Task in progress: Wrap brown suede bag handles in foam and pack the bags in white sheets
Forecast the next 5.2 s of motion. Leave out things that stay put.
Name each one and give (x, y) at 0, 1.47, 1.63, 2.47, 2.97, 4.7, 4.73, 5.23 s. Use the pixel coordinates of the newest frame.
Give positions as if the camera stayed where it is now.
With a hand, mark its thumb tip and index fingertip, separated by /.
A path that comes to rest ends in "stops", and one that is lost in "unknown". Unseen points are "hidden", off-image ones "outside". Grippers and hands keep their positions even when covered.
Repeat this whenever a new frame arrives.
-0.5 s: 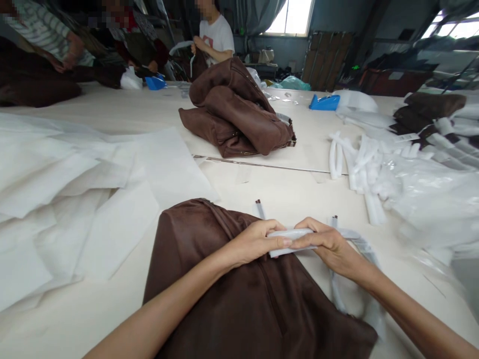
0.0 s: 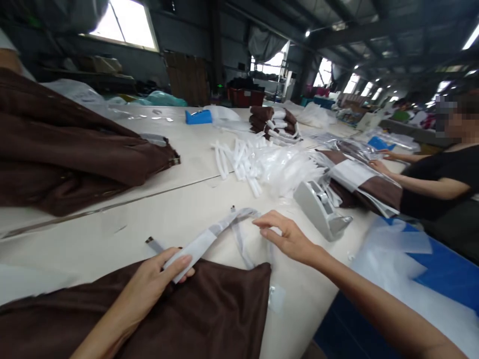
brown suede handbag: (180, 314) (189, 308) (133, 357) outside outside hidden hidden outside
white foam handle wrap: (191, 253) (187, 254) (192, 253) (185, 256) (188, 255) hidden hidden (163, 210)
clear tape piece: hidden (351, 247) (336, 246) (195, 260) (185, 264) hidden hidden hidden
left hand: (192, 256)/(188, 272) (192, 257)/(189, 269) (193, 258)/(189, 272) (184, 259)/(186, 271) (181, 260)/(187, 267) unknown
right hand: (263, 231)/(252, 226) (351, 240)/(357, 250) (335, 243)/(336, 247) (194, 258)/(202, 272) (185, 260)/(198, 274) unknown

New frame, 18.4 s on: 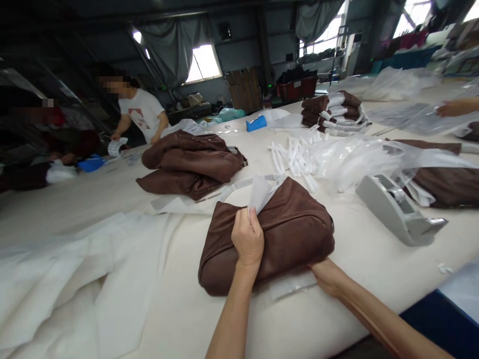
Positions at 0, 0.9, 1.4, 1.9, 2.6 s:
small white foam sheet: (261, 193) (250, 182) (251, 187) (245, 192) (251, 186)
left hand: (250, 211)/(255, 219) (258, 270)/(257, 233) (259, 265)/(255, 245) (235, 278)/(232, 258) (220, 268)/(224, 267)
right hand: (290, 248)/(289, 242) (310, 241)/(304, 230) (311, 243)/(305, 232) (299, 243)/(306, 248) (325, 239)/(319, 236)

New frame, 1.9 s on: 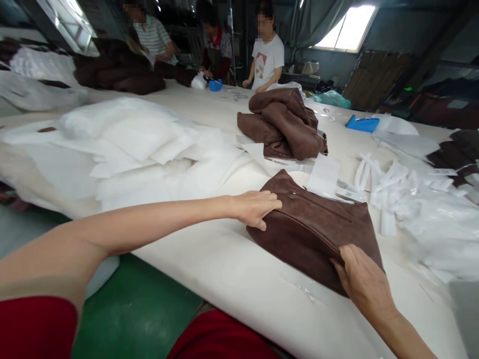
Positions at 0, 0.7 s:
left hand: (266, 228)/(274, 215) (261, 213)/(264, 215)
right hand: (340, 258)/(343, 267) (369, 279)/(365, 271)

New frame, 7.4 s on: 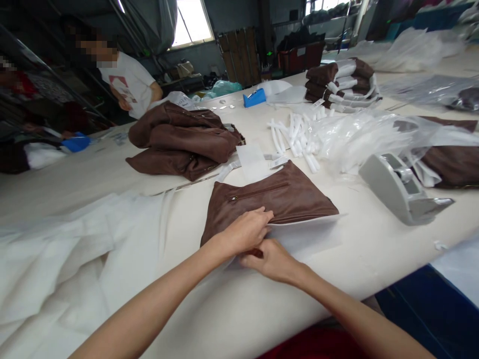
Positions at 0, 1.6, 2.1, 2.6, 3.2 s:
wide white packing sheet: (299, 237) hidden hidden (318, 234) (318, 234)
long white foam strip: hidden (287, 125) (272, 133) (301, 157) (387, 141)
right hand: (241, 261)/(241, 261) (282, 145)/(281, 145) (276, 151)/(278, 147) (323, 181)/(318, 177) (352, 184)/(361, 193)

